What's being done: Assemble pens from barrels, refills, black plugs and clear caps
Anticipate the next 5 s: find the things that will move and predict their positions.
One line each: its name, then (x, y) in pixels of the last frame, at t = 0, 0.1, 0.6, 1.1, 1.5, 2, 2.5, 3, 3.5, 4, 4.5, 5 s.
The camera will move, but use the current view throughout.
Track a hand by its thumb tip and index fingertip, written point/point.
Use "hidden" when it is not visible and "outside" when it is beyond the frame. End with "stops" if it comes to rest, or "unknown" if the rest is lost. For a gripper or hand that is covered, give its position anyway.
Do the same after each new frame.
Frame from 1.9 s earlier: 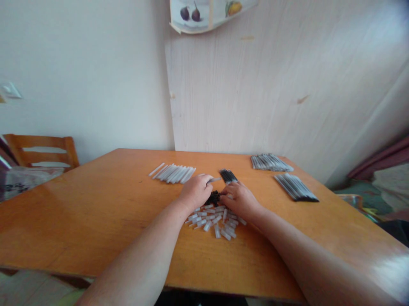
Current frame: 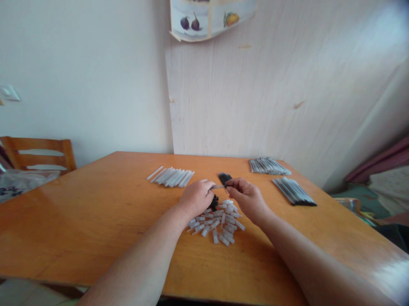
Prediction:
left hand: (212, 191)/(216, 191) (211, 192)/(216, 192) (212, 193)/(218, 191) (213, 193)/(219, 189) (220, 190)/(220, 191) (220, 190)/(219, 193) (223, 192)/(221, 194) (220, 188)/(219, 189) (221, 189)/(221, 190) (222, 192)/(221, 194) (221, 190)/(221, 189) (224, 192)/(222, 193)
right hand: (228, 189)/(227, 187) (228, 189)/(227, 187) (227, 189)/(226, 187) (227, 190)/(226, 188) (227, 190)/(226, 187) (228, 188)/(226, 191) (229, 185)/(231, 198) (232, 185)/(231, 184) (230, 188)/(229, 191) (230, 185)/(231, 199) (229, 188)/(227, 186) (230, 186)/(232, 198)

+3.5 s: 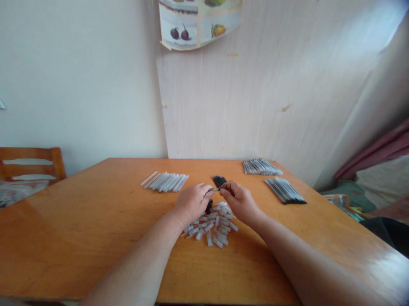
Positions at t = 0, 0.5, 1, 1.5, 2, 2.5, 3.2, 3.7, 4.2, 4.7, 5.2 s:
small black plug: (220, 190) (219, 189) (219, 188) (220, 188) (222, 188) (219, 189) (223, 188) (227, 184) stops
right hand: (223, 191)/(222, 194) (223, 188)/(224, 201) (222, 191)/(220, 189) (222, 189)/(226, 200) (226, 186)/(223, 192) (222, 191)/(222, 196) (225, 186)/(226, 194) (228, 183)/(229, 191) (229, 183)/(231, 191) (232, 180)/(233, 187) (231, 181)/(233, 188)

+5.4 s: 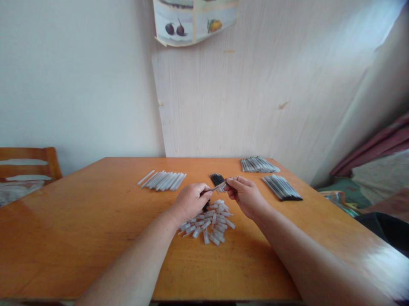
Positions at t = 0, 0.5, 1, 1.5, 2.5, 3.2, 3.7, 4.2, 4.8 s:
translucent pen barrel: (214, 188) (206, 177) (194, 175) (193, 175) (191, 175) (191, 176) (197, 179) (199, 181) (200, 181)
small black plug: (226, 180) (213, 166) (194, 158) (192, 158) (183, 160) (175, 167) (182, 168) stops
clear pen cap: hidden hidden hidden (218, 203) (218, 189) (215, 189) stops
left hand: (212, 193)/(211, 197) (206, 185)/(207, 186) (199, 178)/(198, 179) (198, 177)/(197, 179) (197, 176)/(194, 178) (199, 176)/(195, 179) (204, 180)/(200, 181) (206, 180)/(202, 183) (208, 181)/(204, 183)
right hand: (228, 179)/(230, 186) (223, 189)/(226, 194) (219, 205)/(227, 210) (218, 205)/(226, 211) (218, 192)/(219, 193) (216, 192)/(218, 193) (215, 193)/(217, 196) stops

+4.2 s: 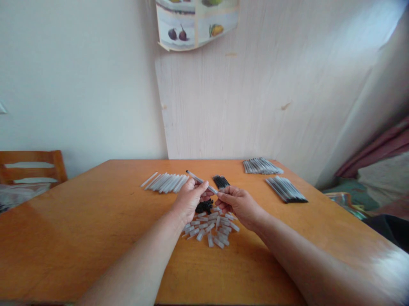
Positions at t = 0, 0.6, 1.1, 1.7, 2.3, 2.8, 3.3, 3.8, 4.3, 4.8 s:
translucent pen barrel: (203, 183) (203, 183) (204, 183) (204, 183) (202, 181) (216, 187) (216, 183) (244, 175) (257, 181) (269, 187)
clear pen cap: (217, 192) (217, 192) (217, 192) (215, 191) (214, 190) (212, 182) (210, 175) (240, 164) (252, 173) (264, 180)
left hand: (209, 182)/(205, 185) (211, 183)/(207, 185) (212, 183)/(207, 185) (212, 183)/(207, 185) (208, 180)/(205, 182) (212, 190)/(219, 185) (214, 192)/(220, 185) (209, 188)/(212, 181) stops
right hand: (218, 194)/(221, 198) (218, 193)/(222, 199) (219, 193)/(222, 198) (216, 194)/(219, 198) (219, 191)/(221, 195) (226, 183)/(226, 196) (220, 196)/(224, 202) (249, 186)/(250, 190) unknown

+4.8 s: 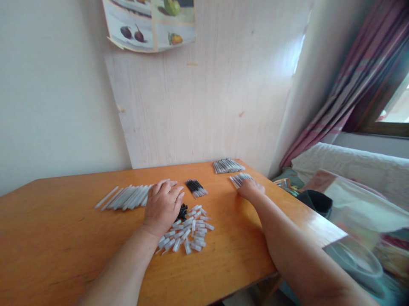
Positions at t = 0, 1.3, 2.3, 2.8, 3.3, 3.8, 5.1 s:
translucent pen barrel: hidden hidden hidden hidden hidden (124, 199) (146, 179)
left hand: (182, 195)/(184, 190) (183, 197)/(184, 190) (179, 194)/(179, 190) (144, 188)/(144, 187) (143, 199)/(141, 199) (144, 202)/(142, 202) (141, 184)/(138, 181)
right hand: (238, 189)/(242, 187) (220, 184)/(224, 185) (216, 187)/(212, 185) (216, 190)/(213, 189) (217, 190)/(215, 188) (209, 183)/(209, 187) (204, 191)/(205, 193)

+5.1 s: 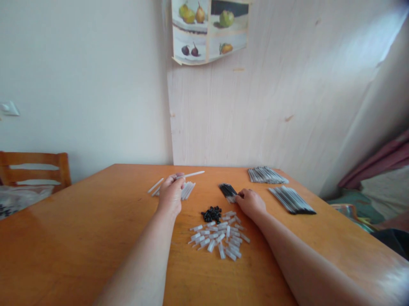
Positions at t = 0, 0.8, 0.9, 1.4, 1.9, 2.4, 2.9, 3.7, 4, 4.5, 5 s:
translucent pen barrel: (189, 175) (187, 177) (183, 182) (193, 185) (206, 199) (209, 202) (208, 207) (207, 206) stops
black ink refill: (235, 192) (238, 187) (241, 188) (234, 181) (239, 184) (228, 192) (222, 197) (210, 203) (206, 206) stops
left hand: (185, 178)/(183, 176) (178, 173)/(177, 174) (178, 172)/(177, 172) (198, 180)/(197, 179) (212, 195)/(213, 197) (216, 201)/(217, 203) (219, 202)/(219, 204) (217, 198)/(218, 201) (217, 198)/(216, 201) (216, 197)/(215, 200) (214, 197)/(213, 199)
right hand: (238, 197)/(239, 198) (244, 192)/(243, 194) (245, 191)/(243, 189) (245, 181)/(243, 180) (249, 178)/(246, 176) (243, 181)/(240, 180) (229, 191)/(232, 193) (225, 200)/(218, 196) (229, 196)/(224, 194) (236, 210)/(233, 211) (225, 211)/(220, 211)

